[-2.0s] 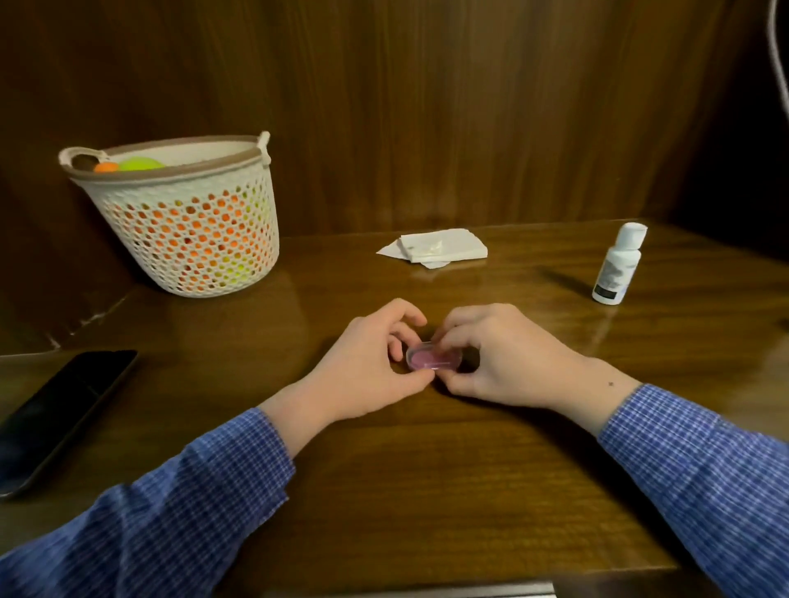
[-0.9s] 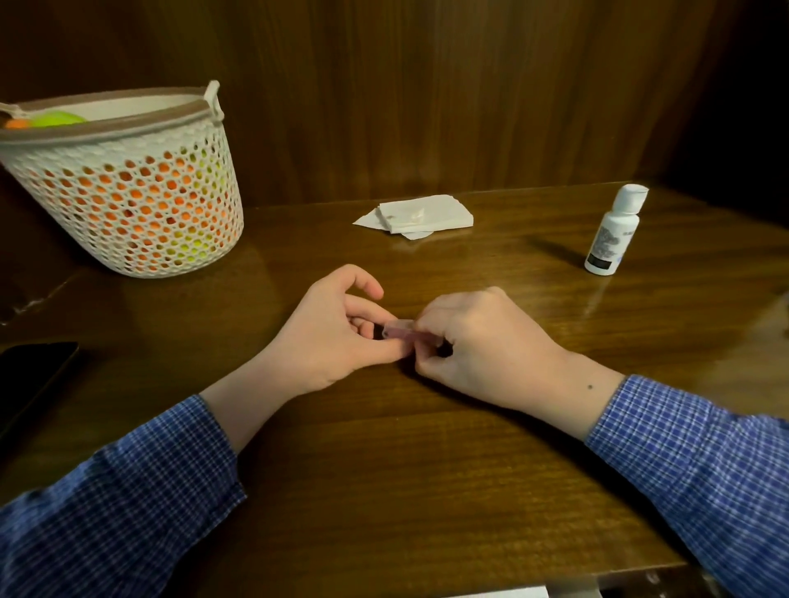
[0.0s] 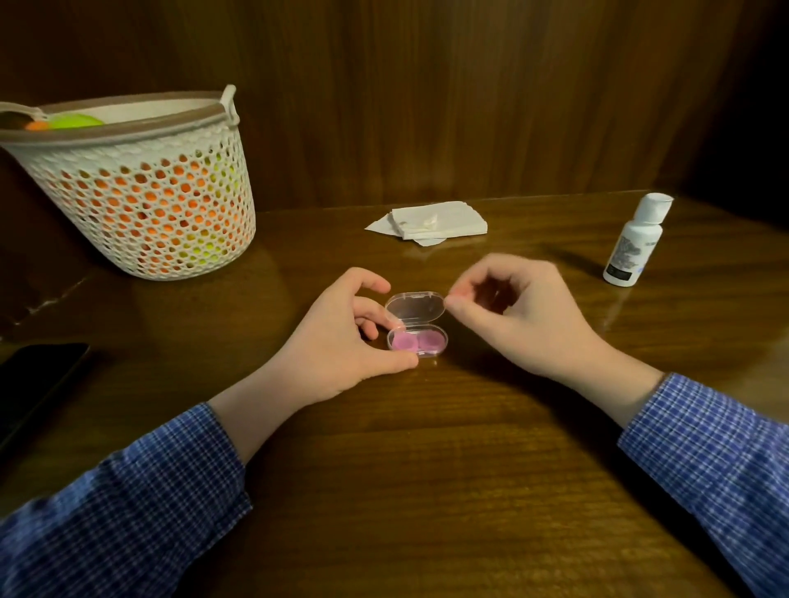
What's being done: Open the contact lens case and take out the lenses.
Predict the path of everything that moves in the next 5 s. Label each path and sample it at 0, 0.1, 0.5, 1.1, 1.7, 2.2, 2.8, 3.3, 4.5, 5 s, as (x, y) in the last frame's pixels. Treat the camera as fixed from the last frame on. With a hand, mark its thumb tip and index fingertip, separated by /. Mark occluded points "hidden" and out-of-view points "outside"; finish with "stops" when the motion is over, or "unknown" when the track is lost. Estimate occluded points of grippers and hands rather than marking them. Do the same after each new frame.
clear plastic hinged box: (417, 330) (416, 331) (416, 331) (413, 319) (401, 321) (397, 320) (402, 320) (389, 311) (364, 296) (364, 296)
clear two-well contact lens case base: (418, 344) (418, 344) (417, 344) (415, 342) (434, 334) (427, 361) stops
pink round screw cap: (430, 340) (430, 340) (429, 341) (427, 340) (448, 332) (441, 359) (441, 359) (441, 359) (434, 352) (435, 354)
pink round screw cap: (404, 340) (404, 342) (406, 342) (402, 339) (419, 331) (413, 358) (413, 358) (413, 358) hidden (412, 356)
left hand: (418, 358)/(398, 286) (418, 359)/(398, 287) (419, 358)/(398, 289) (418, 355)/(405, 299) (402, 342)/(398, 306) (393, 332)/(397, 309) (389, 315)/(401, 308) (376, 306)/(385, 298) (418, 347)/(429, 346) (413, 349)/(424, 334)
right hand: (448, 298)/(449, 295) (439, 322)/(433, 319) (423, 333)/(419, 329) (422, 336)/(426, 333) (438, 338)/(442, 320) (434, 333)/(431, 326) (430, 327)/(407, 319) (431, 326)/(413, 304) (428, 355)/(419, 352) (429, 350)/(423, 350)

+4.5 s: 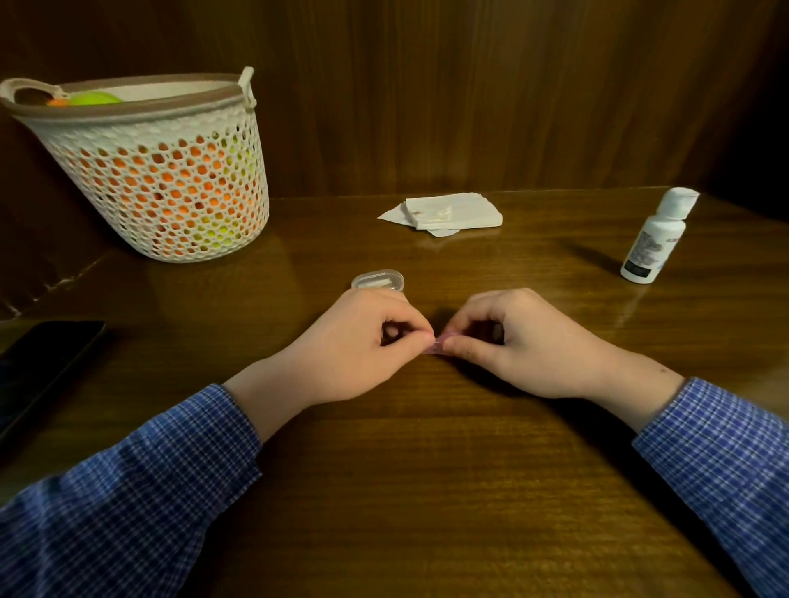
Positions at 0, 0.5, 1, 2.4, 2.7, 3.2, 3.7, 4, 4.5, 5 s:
clear two-well contact lens case base: (436, 348) (435, 347) (436, 346) (435, 362) stops
pink round screw cap: (446, 342) (447, 344) (451, 338) (451, 359) stops
pink round screw cap: hidden (424, 345) (422, 341) (429, 359) (428, 361) (418, 359) (420, 359) hidden hidden hidden
left hand: (430, 336)/(441, 336) (425, 338)/(437, 324) (421, 353)/(439, 334) (432, 364)/(442, 354) stops
right hand: (441, 344)/(432, 341) (441, 339)/(436, 340) (447, 351)/(439, 339) (433, 370)/(442, 362) (436, 374)/(444, 365) (435, 371)/(434, 342) (445, 368)/(428, 326) (440, 367)/(429, 317) (439, 368)/(429, 313) (439, 369)/(430, 320)

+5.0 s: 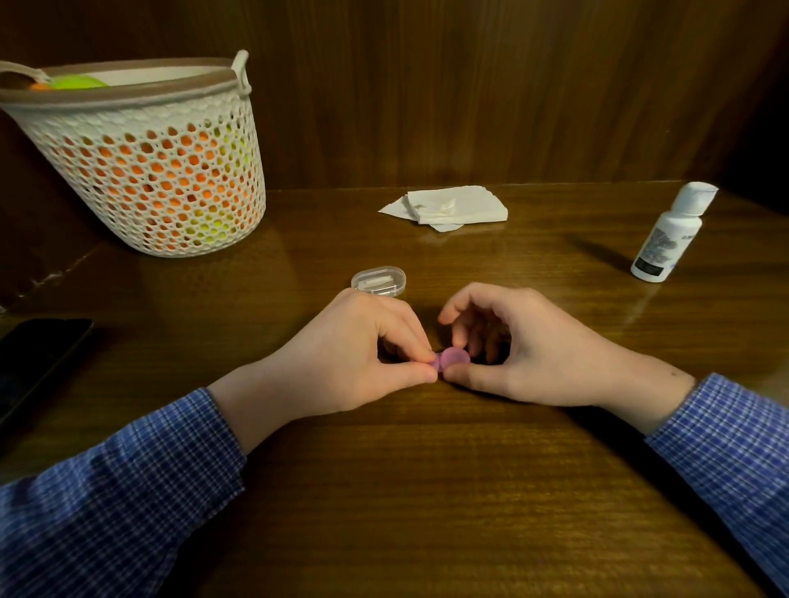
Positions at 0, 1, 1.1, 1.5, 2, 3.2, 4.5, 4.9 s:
pink round screw cap: (455, 360) (455, 359) (455, 359) (455, 357) (454, 359) (454, 358) (495, 294) hidden
left hand: (435, 372)/(443, 362) (435, 369)/(444, 361) (434, 369)/(444, 359) (436, 370)/(445, 360) (434, 370)/(442, 360) (434, 372)/(443, 362) (435, 371)/(443, 356) (440, 378)/(450, 329)
right hand: (443, 373)/(433, 322) (449, 370)/(430, 323) (450, 370)/(429, 321) (450, 370)/(433, 318) (453, 373)/(430, 322) (445, 374)/(432, 331) (485, 297)/(496, 273) (465, 388)/(448, 307)

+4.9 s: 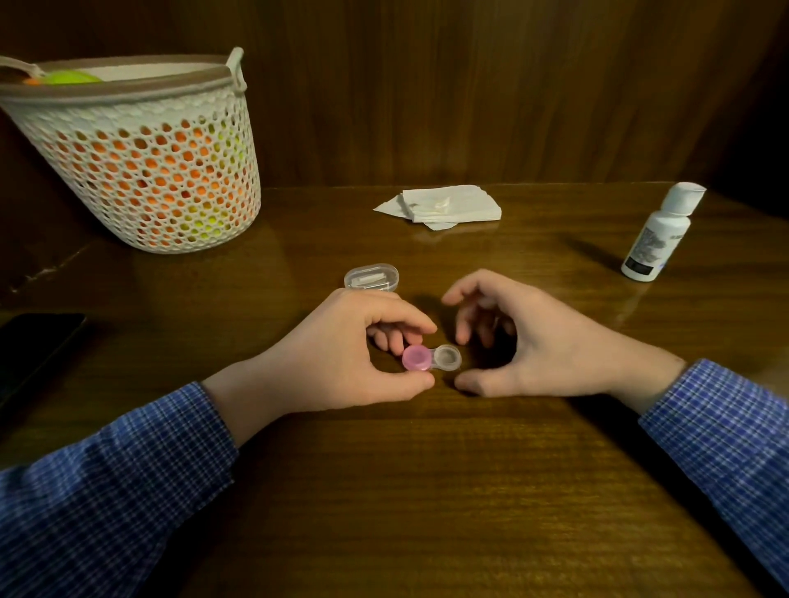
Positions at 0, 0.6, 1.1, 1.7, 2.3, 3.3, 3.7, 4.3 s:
pink round screw cap: (417, 358) (421, 365) (440, 363) (446, 355) stops
left hand: (430, 374)/(441, 326) (404, 360)/(432, 320) (426, 364)/(433, 309) (430, 362)/(436, 292) (428, 363)/(434, 315) stops
right hand: (454, 383)/(439, 304) (445, 360)/(436, 296) (433, 373)/(427, 303) (434, 373)/(423, 311) (428, 368)/(436, 358) (436, 365)/(422, 309) stops

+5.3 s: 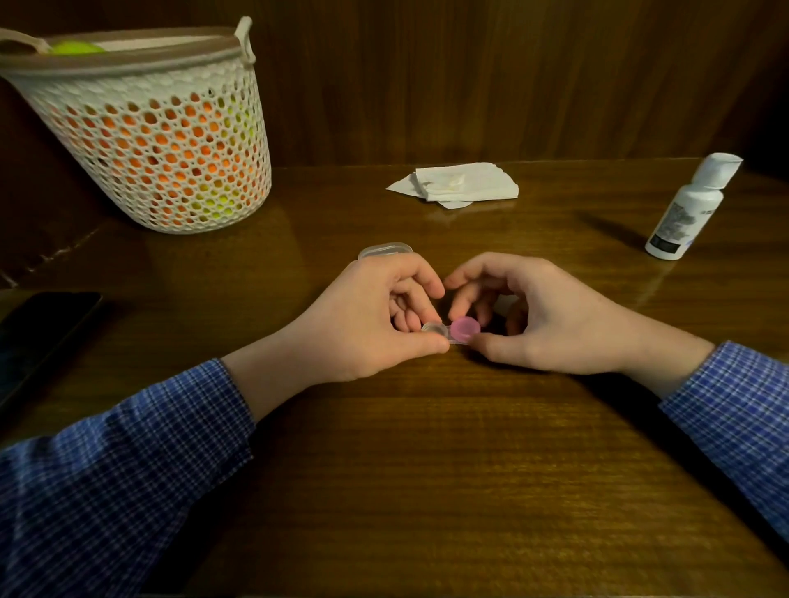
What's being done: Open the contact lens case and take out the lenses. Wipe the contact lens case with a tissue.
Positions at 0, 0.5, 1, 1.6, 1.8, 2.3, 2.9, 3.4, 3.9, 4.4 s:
clear two-well contact lens case base: (449, 332) (450, 333) (451, 331) (453, 332) (453, 331) (452, 330) (303, 337) hidden hidden outside
pink round screw cap: (465, 329) (465, 328) (498, 281) (533, 273) (530, 272) hidden hidden hidden hidden hidden
left hand: (446, 343)/(449, 296) (446, 342)/(449, 296) (447, 341)/(449, 294) (449, 343)/(449, 290) (451, 341)/(450, 288) (451, 338)/(450, 283) (304, 362)/(270, 270) unknown
right hand: (461, 343)/(442, 285) (462, 342)/(442, 290) (505, 295)/(481, 265) (527, 282)/(525, 241) (524, 283)/(524, 242) (455, 351)/(441, 289) (314, 356)/(293, 248) unknown

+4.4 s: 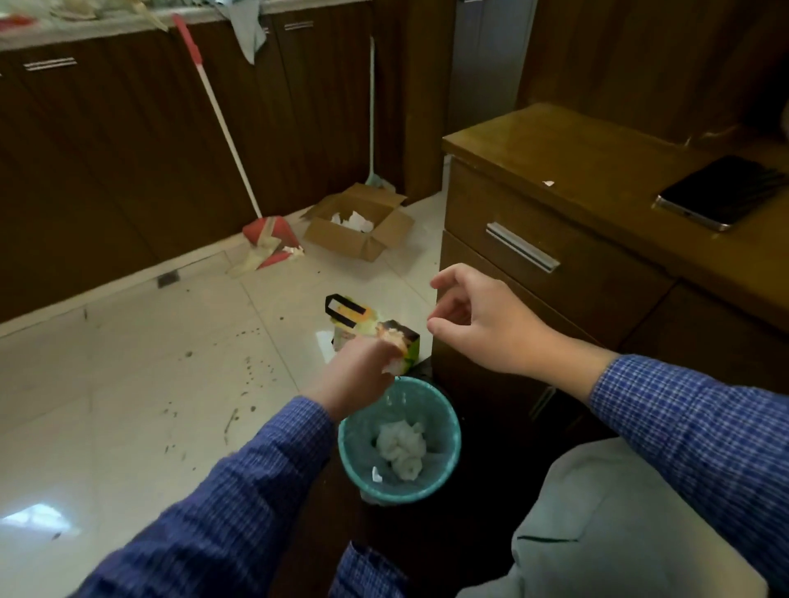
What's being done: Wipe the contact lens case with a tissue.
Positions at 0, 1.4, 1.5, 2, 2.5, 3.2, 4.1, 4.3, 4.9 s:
clear two-well contact lens case base: (394, 365) outside outside outside outside outside outside outside outside
left hand: (393, 370)/(404, 364) outside outside outside outside outside outside outside outside
right hand: (423, 322)/(427, 282) outside outside outside outside outside outside outside outside

